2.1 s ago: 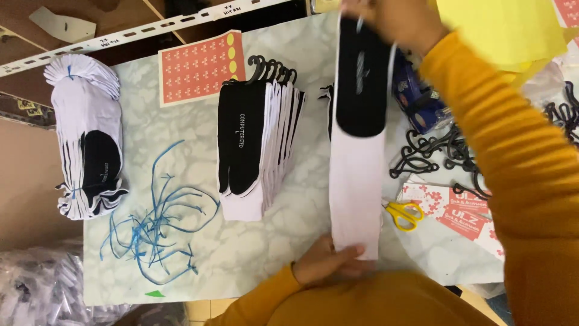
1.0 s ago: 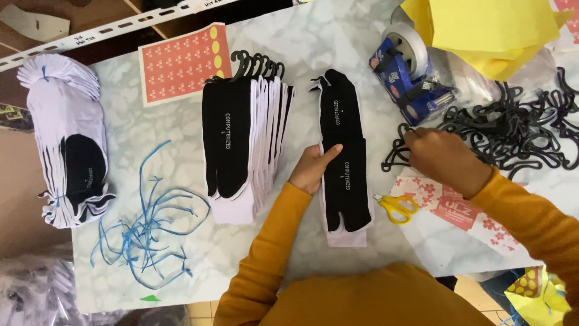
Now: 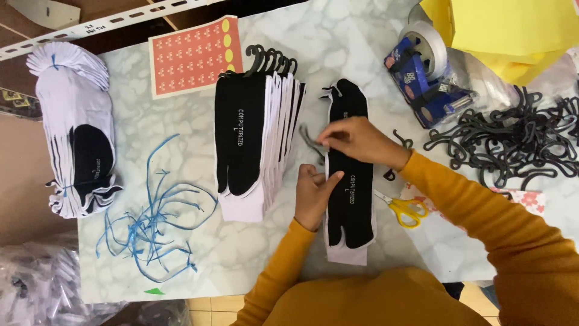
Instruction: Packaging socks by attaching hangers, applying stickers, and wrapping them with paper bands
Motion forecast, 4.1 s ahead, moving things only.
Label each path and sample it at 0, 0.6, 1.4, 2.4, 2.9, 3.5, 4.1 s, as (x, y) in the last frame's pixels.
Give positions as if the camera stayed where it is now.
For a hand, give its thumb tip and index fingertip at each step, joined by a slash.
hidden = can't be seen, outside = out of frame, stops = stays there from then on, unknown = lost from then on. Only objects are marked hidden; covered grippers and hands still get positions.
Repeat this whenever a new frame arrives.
black and white sock pair: (350, 208) (339, 197) (234, 146) stops
black and white sock pair: (347, 101) (352, 142) (354, 169) (370, 147) (353, 175) (347, 186) (350, 180)
black plastic hanger: (314, 143) (340, 118) hidden hidden hidden hidden hidden
black plastic hanger: (400, 149) (400, 149) (400, 149) (400, 149) (400, 149) (384, 154) (399, 150)
left hand: (340, 171)/(319, 173) (312, 233)/(310, 225) (290, 207)/(268, 193) (361, 260)/(359, 243) (329, 125)/(365, 140) (355, 143)/(353, 147) (339, 154)/(341, 152)
right hand: (327, 140)/(322, 137) (338, 102)/(329, 116) (356, 112)/(362, 98) (365, 67)/(376, 54) (349, 127)/(355, 110) (389, 161)/(385, 148) (367, 245)/(353, 235)

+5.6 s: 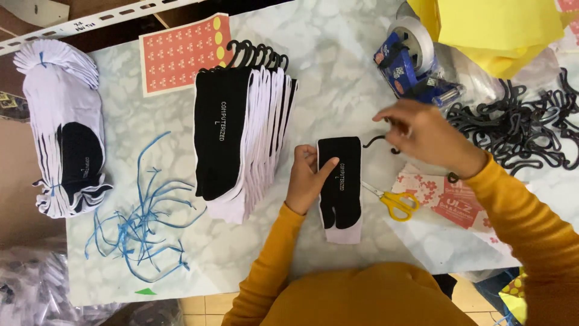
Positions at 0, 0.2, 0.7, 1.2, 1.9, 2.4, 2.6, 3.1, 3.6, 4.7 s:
black and white sock pair: (341, 188) (341, 187) (338, 188) (211, 151) (223, 145) (326, 200) (334, 208) (342, 204) (342, 204) (336, 206)
stack of socks on hangers: (244, 140) (244, 140) (244, 140) (244, 140) (233, 130) (330, 184) (336, 194) (335, 166) stops
black plastic hanger: (385, 138) (320, 113) (340, 135) (196, 46) (249, 49) (323, 103) (326, 110) (331, 110) (331, 110) (332, 116)
pink floral paper band: (457, 208) (457, 208) (457, 208) (457, 208) (457, 208) (457, 208) (457, 208) (446, 202) (370, 213) (332, 166)
left hand: (337, 159)/(318, 153) (334, 156)/(311, 157) (338, 171)/(308, 160) (192, 206)/(191, 194) (190, 137)/(201, 129) (274, 159)/(282, 139) (285, 174)/(290, 150) (397, 245)/(374, 146) (366, 244)/(355, 168) (307, 176)/(296, 143)
right hand: (384, 138)/(374, 122) (334, 129)/(332, 118) (350, 124)/(342, 132) (218, 29)/(206, 50) (200, 139)/(201, 85) (301, 212)/(290, 156) (374, 197)/(373, 166) (432, 190)/(430, 173) (388, 207)/(381, 179) (365, 178)/(365, 143)

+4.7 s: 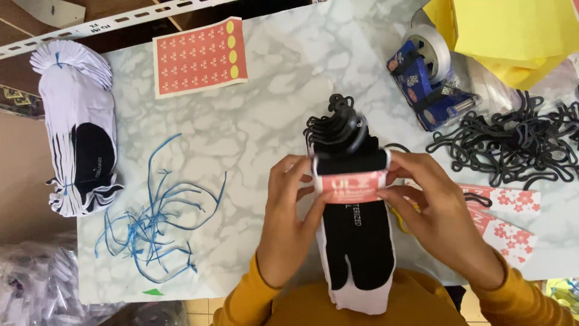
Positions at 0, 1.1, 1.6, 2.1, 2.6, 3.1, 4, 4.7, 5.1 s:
black and white sock pair: (359, 183) (359, 183) (359, 183) (359, 183) (359, 183) (359, 183) (359, 183) (359, 183) (353, 220)
black and white sock pair: (355, 226) (377, 267) (378, 264) (374, 246) (318, 287) (253, 140) (250, 124) stops
black plastic hanger: (355, 136) (386, 310) (386, 303) (373, 253) (278, 134) (229, 73) (241, 71) stops
pink floral paper band: (353, 187) (386, 249) (386, 245) (377, 223) (285, 151) (243, 118) (244, 98) stops
pink floral paper band: hidden hidden hidden hidden (458, 168) (463, 179) (391, 232) (345, 167) (350, 181)
left hand: (327, 195)/(317, 161) (373, 267)/(359, 256) (375, 262)/(360, 253) (319, 240)/(345, 218) (302, 278)/(313, 256) (232, 138)/(193, 104) (353, 237)/(347, 222) (289, 184)/(290, 179) (323, 184)/(314, 173)
right hand: (384, 197)/(386, 162) (460, 105)/(459, 108) (415, 211)/(404, 197) (467, 210)/(461, 198) (483, 184)/(480, 172) (459, 179)/(458, 166) (409, 209)/(408, 206) (419, 187)/(413, 158) (384, 188)/(383, 167)

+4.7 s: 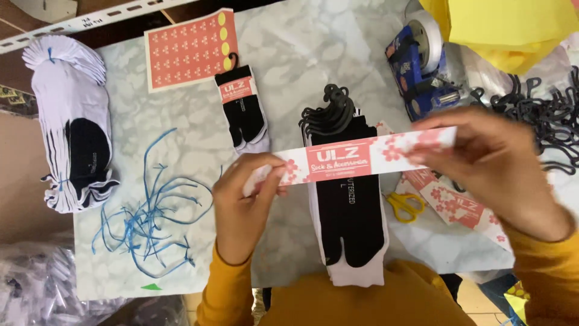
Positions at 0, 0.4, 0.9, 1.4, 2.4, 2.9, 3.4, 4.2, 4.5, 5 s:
black and white sock pair: (348, 208) (351, 211) (364, 239) (376, 256) (361, 242) (243, 164) (214, 128) stops
black and white sock pair: hidden hidden (350, 173) (350, 173) (350, 173) (350, 173) (350, 173) (355, 202) (364, 235) (370, 242)
black plastic hanger: hidden hidden (385, 283) (379, 291) (258, 131) (203, 59) (201, 72) stops
pink floral paper band: (342, 158) (348, 173) (358, 208) (379, 237) (364, 216) (229, 131) (204, 102) stops
pink floral paper band: hidden (417, 172) (417, 172) (417, 172) (417, 168) (430, 169) (347, 176) (358, 182) (361, 216) (372, 222)
left hand: (286, 176)/(287, 171) (321, 176)/(311, 166) (318, 221)/(335, 213) (371, 257)/(356, 241) (336, 225)/(343, 211) (237, 154)/(191, 119) (290, 186)/(274, 172) (321, 187)/(320, 166) (328, 226)/(350, 218) (361, 239)/(352, 230)
right hand: (417, 177)/(411, 147) (381, 179)/(380, 158) (408, 222)/(384, 213) (459, 89)/(451, 86) (412, 184)/(417, 168) (434, 166)/(435, 162) (412, 201)/(404, 168) (381, 182)/(385, 162) (409, 219)/(388, 208) (454, 96)/(450, 98)

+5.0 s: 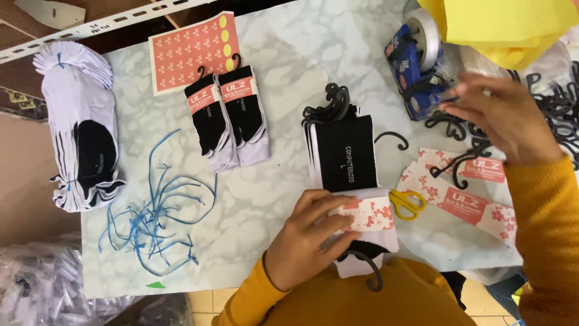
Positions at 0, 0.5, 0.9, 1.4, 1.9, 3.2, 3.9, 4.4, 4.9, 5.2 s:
black and white sock pair: (365, 234) (372, 230) (336, 202) (240, 127) (230, 108) stops
black and white sock pair: (346, 158) (346, 158) (346, 158) (346, 158) (346, 158) (350, 218) (358, 220) (362, 222) (348, 206) (299, 177)
pink floral paper band: (366, 214) (367, 211) (333, 185) (224, 96) (218, 81) stops
pink floral paper band: (463, 205) (463, 205) (459, 201) (459, 203) (356, 215) (349, 199) (359, 201) (365, 205) (340, 177) (292, 146)
left hand: (357, 232)/(348, 223) (364, 229)/(355, 223) (307, 190)/(319, 184) (238, 130)/(194, 103) (336, 219)/(324, 171) (314, 207)/(336, 200) (358, 218)/(341, 210) (364, 220)/(345, 214) (324, 178)/(325, 166) (289, 161)/(270, 139)
right hand: (450, 92)/(447, 94) (384, 202)/(382, 184) (451, 221)/(465, 191) (473, 207)/(473, 199) (404, 206)/(400, 190) (392, 207)/(372, 201) (448, 108)/(451, 109) (400, 182)/(395, 164) (466, 212)/(476, 184) (471, 204)/(471, 193)

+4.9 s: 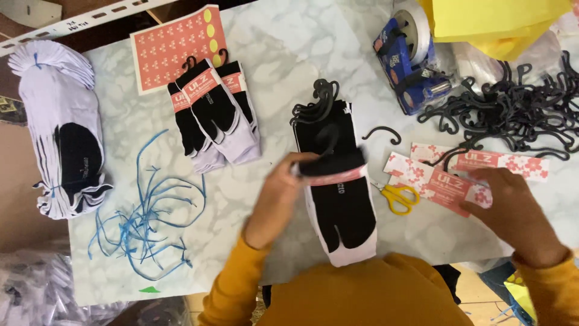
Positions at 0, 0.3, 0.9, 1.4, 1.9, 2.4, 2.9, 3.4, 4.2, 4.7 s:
black and white sock pair: (342, 204) (292, 176) (211, 124) (211, 124) (211, 124) (211, 124) (211, 124) (211, 124) hidden hidden
black and white sock pair: (331, 151) (331, 151) (331, 151) (335, 179) (344, 198) (353, 215) (352, 212) (342, 209) (209, 118) (196, 119)
pink floral paper band: (333, 175) (283, 145) (195, 102) (195, 102) (195, 102) (195, 102) (195, 102) (195, 102) hidden hidden
pink floral paper band: (448, 187) (445, 192) (352, 194) (328, 147) (334, 170) (350, 197) (350, 193) (340, 182) (182, 95) (176, 100)
pink floral paper band: hidden hidden hidden (442, 190) (442, 190) (442, 190) (442, 190) (437, 182) (436, 188) (298, 156)
left hand: (317, 176)/(317, 164) (280, 161)/(259, 138) (301, 191)/(287, 170) (307, 154)/(299, 152) (310, 181)/(313, 170) (344, 214)/(337, 204) (348, 211)/(335, 206) (316, 188)/(318, 179) (259, 170)/(212, 137) (274, 163)/(257, 149)
right hand: (460, 204)/(469, 176) (465, 196)/(465, 186) (405, 208)/(392, 184) (362, 147)/(357, 138) (366, 171)/(364, 163) (450, 71)/(441, 71) (428, 126)/(421, 123) (428, 193)/(435, 169) (465, 187)/(466, 187) (387, 156)/(376, 130)

